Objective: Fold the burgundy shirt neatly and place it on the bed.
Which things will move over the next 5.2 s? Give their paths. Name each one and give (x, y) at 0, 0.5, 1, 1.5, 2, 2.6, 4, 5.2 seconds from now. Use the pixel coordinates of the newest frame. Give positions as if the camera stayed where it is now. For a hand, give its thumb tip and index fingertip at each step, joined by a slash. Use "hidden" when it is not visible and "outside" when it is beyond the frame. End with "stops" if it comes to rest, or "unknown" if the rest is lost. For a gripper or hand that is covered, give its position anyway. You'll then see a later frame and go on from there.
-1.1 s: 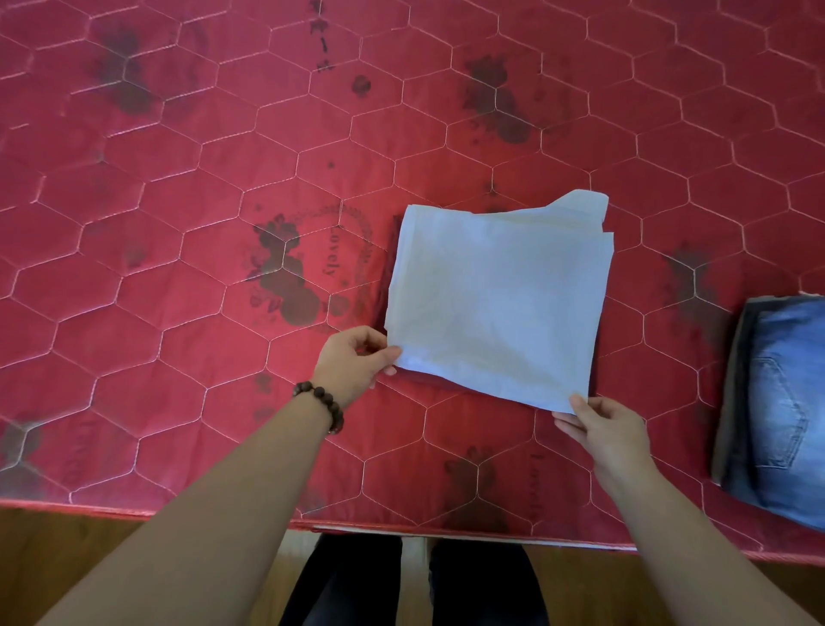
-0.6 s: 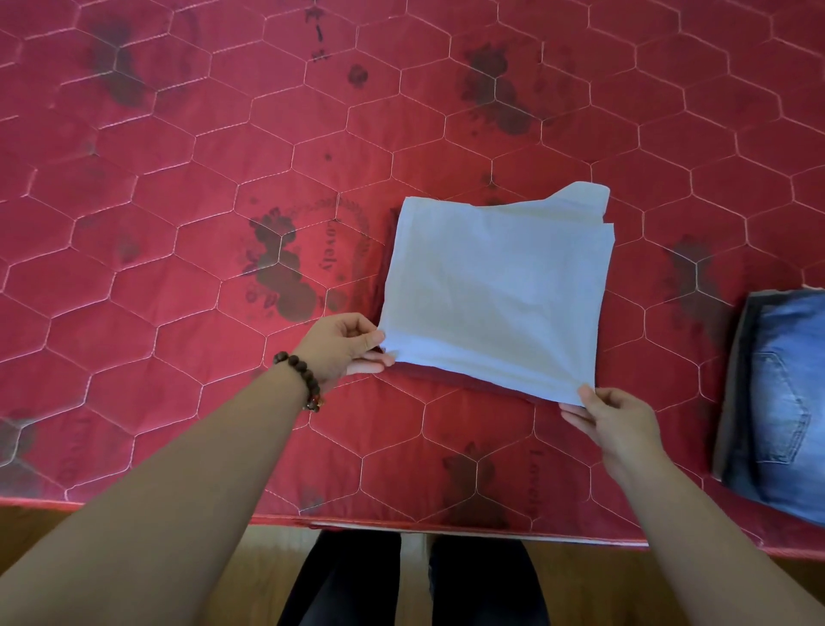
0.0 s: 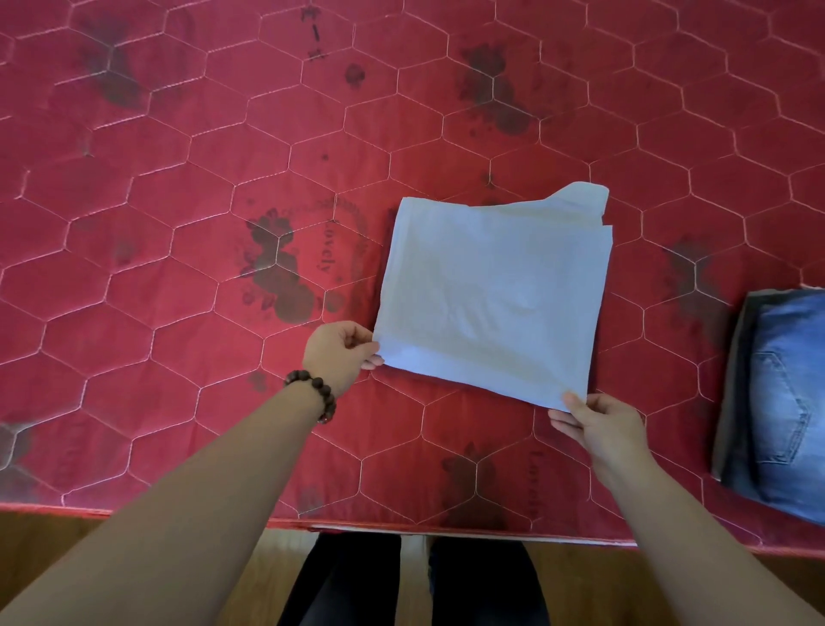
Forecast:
folded white garment: (494, 298) (491, 299) (490, 298) (490, 298) (490, 298) (491, 305) outside outside
left hand: (370, 347)/(374, 346) (385, 339)/(382, 358) (463, 315)/(456, 278) (496, 271)/(494, 237) (434, 284)/(425, 241) (432, 300)/(432, 252) outside outside
right hand: (564, 393)/(565, 406) (568, 377)/(570, 400) (489, 317)/(488, 282) (507, 272)/(511, 232) (548, 303)/(591, 265) (541, 311)/(564, 265) outside outside

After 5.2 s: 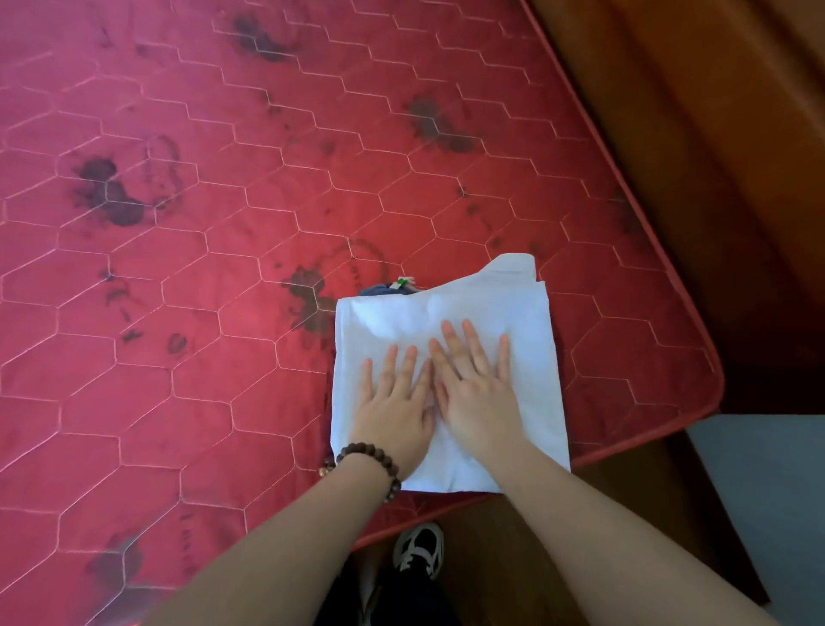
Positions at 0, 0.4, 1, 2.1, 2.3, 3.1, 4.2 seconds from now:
folded white garment: (447, 385) (447, 385) (441, 385) (452, 408) (536, 374) (661, 325) (640, 329)
stack of folded blue jeans: (384, 290) (384, 290) (386, 289) (432, 272) (541, 226) (704, 234) (692, 241)
left hand: (432, 397)/(427, 350) (409, 393)/(399, 347) (396, 375)/(354, 317) (404, 370)/(380, 290) (489, 323)/(473, 236) (632, 279)/(638, 239) (659, 279)/(666, 266)
right hand: (440, 380)/(438, 347) (472, 380)/(484, 338) (481, 373)/(540, 336) (506, 417)/(526, 400) (592, 397)/(610, 380) (699, 354)/(713, 364) (668, 316)/(693, 312)

